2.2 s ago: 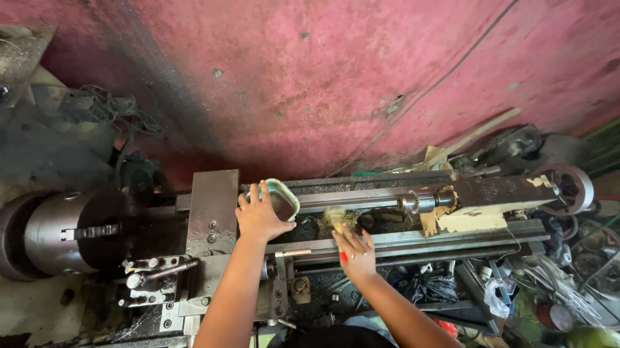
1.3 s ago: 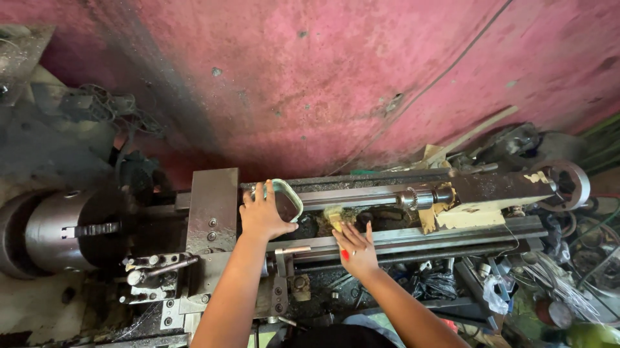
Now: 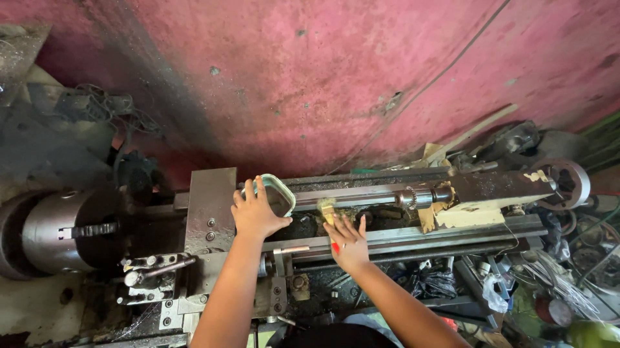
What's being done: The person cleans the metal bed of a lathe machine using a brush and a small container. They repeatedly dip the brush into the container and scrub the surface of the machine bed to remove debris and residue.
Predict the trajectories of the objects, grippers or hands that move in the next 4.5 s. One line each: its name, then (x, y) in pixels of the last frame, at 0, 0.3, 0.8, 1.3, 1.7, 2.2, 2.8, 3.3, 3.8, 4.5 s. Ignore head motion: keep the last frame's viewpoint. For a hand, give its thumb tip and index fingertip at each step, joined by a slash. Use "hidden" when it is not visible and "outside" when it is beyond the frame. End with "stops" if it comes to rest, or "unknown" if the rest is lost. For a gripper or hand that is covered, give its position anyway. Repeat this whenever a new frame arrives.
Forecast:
paintbrush with red-tipped wooden handle: (330, 223) (325, 228) (309, 228) (308, 229) (308, 231) (314, 232) (322, 229) (324, 231) (328, 229) (329, 224)
left hand: (292, 222)/(257, 180) (281, 228)/(255, 181) (279, 237)/(258, 187) (281, 236)/(260, 189) (282, 236)/(259, 188) stops
right hand: (334, 241)/(324, 224) (329, 244)/(317, 229) (315, 247)/(301, 228) (314, 247)/(300, 230) (315, 248)/(301, 235) (320, 247)/(309, 233) (325, 244)/(317, 228) (326, 245)/(319, 229) (330, 243)/(322, 227) (332, 242)/(323, 225)

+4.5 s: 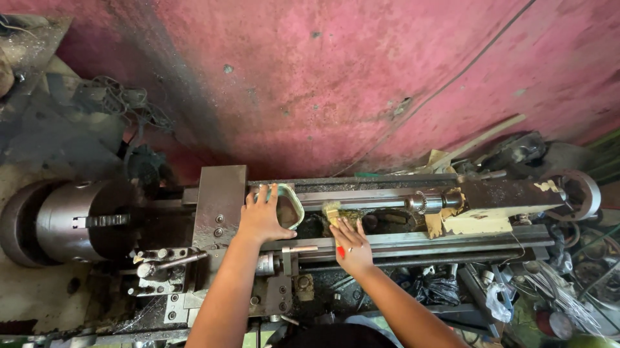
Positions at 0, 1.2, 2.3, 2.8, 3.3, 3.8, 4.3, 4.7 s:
small pale green plastic container: (284, 207) (306, 198) (305, 202) stops
paintbrush with red-tipped wooden handle: (335, 225) (348, 230) (356, 224) (362, 222) (359, 233) (364, 219) (366, 219) (367, 229)
left hand: (294, 237)/(273, 187) (317, 230)/(298, 178) (314, 233)/(296, 183) stops
right hand: (338, 243)/(330, 226) (349, 244)/(342, 228) (356, 240)/(351, 225) (360, 238)/(357, 220) (358, 245)/(352, 233) (361, 235)/(357, 223) (364, 235)/(360, 223) (366, 243)/(361, 234)

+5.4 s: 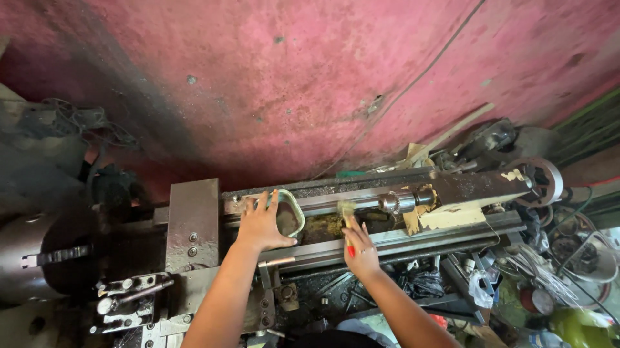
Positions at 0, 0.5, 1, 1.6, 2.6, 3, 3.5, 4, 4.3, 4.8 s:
paintbrush with red-tipped wooden handle: (349, 227) (347, 227) (348, 229) (371, 222) (366, 219) (372, 220) (347, 223) (346, 225) (336, 238) (330, 242)
right hand: (348, 242)/(344, 233) (346, 245)/(343, 233) (347, 245)/(343, 235) (366, 230)/(367, 224) (359, 223)/(364, 215) (361, 224)/(369, 219) (340, 233)/(346, 221) (339, 234)/(344, 219) (330, 245)/(332, 232) (323, 250)/(324, 236)

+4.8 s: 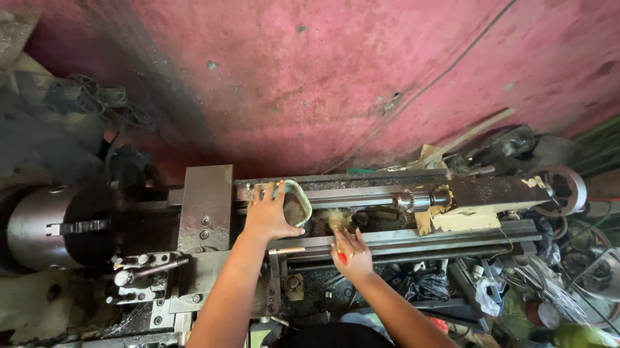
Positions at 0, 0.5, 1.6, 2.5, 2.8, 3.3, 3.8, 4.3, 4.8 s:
small pale green plastic container: (292, 204) (287, 201) (253, 205) (239, 204) (237, 205) (233, 205) (242, 205) (265, 203) (278, 203)
paintbrush with red-tipped wooden handle: (339, 236) (333, 234) (313, 229) (292, 235) (286, 231) (281, 227) (287, 224) (355, 222) (344, 227)
left hand: (302, 233)/(281, 185) (298, 232)/(275, 182) (268, 235)/(243, 186) (256, 233)/(227, 186) (254, 233)/(223, 189) (252, 232)/(218, 190) (262, 231)/(227, 190) (283, 231)/(252, 187) (293, 230)/(264, 185)
right hand: (331, 243)/(333, 230) (327, 242)/(329, 229) (306, 239)/(308, 223) (287, 246)/(285, 228) (280, 239)/(280, 222) (275, 237)/(274, 219) (281, 228)/(281, 219) (352, 227)/(354, 220) (336, 232)/(341, 221)

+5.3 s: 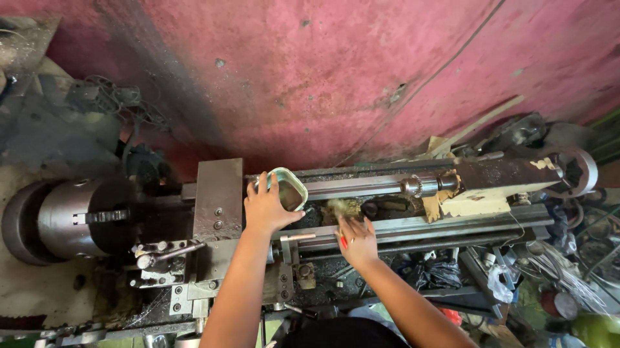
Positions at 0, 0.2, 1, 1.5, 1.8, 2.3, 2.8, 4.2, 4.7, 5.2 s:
paintbrush with red-tipped wooden handle: (340, 222) (344, 219) (340, 222) (342, 219) (355, 209) (365, 206) (316, 217) (335, 218) (340, 214) (322, 222)
left hand: (303, 215)/(274, 175) (304, 217)/(276, 177) (305, 219)/(277, 178) (305, 219)/(278, 180) (306, 221)/(280, 179) (306, 221)/(281, 181) (300, 210)/(267, 171) (303, 218)/(280, 181) (304, 222)/(284, 185) (300, 210)/(270, 178)
right hand: (337, 232)/(338, 217) (341, 228)/(343, 213) (337, 231)/(338, 217) (336, 225)/(336, 211) (357, 211)/(352, 203) (356, 210)/(358, 205) (311, 224)/(308, 216) (334, 230)/(330, 222) (339, 228)/(334, 218) (322, 231)/(314, 226)

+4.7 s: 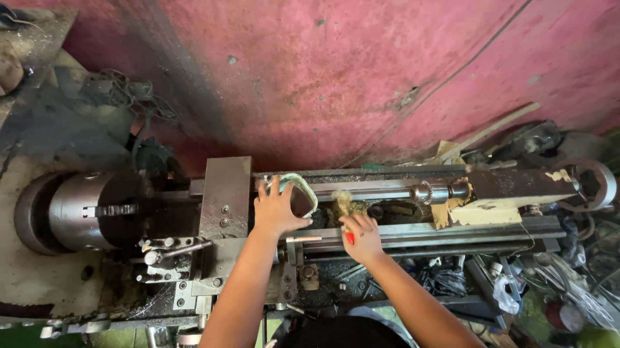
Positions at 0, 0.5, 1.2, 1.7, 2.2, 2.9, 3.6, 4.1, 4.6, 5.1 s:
small pale green plastic container: (296, 197) (286, 189) (292, 191) (298, 196) (305, 204) (307, 200) (307, 201) (310, 206) stops
paintbrush with red-tipped wooden handle: (346, 217) (328, 225) (341, 219) (350, 228) (324, 241) (343, 238) (338, 240) (355, 232) (363, 232) (351, 238)
left hand: (310, 224)/(292, 185) (306, 212)/(278, 178) (309, 216)/(286, 179) (313, 223)/(292, 185) (320, 230)/(300, 193) (321, 227)/(303, 189) (319, 230)/(305, 191) (320, 236)/(310, 195) stops
right hand: (345, 231)/(340, 221) (327, 233)/(320, 228) (342, 221)/(335, 217) (356, 229)/(348, 228) (315, 250)/(316, 240) (340, 245)/(335, 240) (334, 247)/(330, 240) (348, 241)/(347, 232) (355, 239)/(356, 233) (347, 240)/(349, 238)

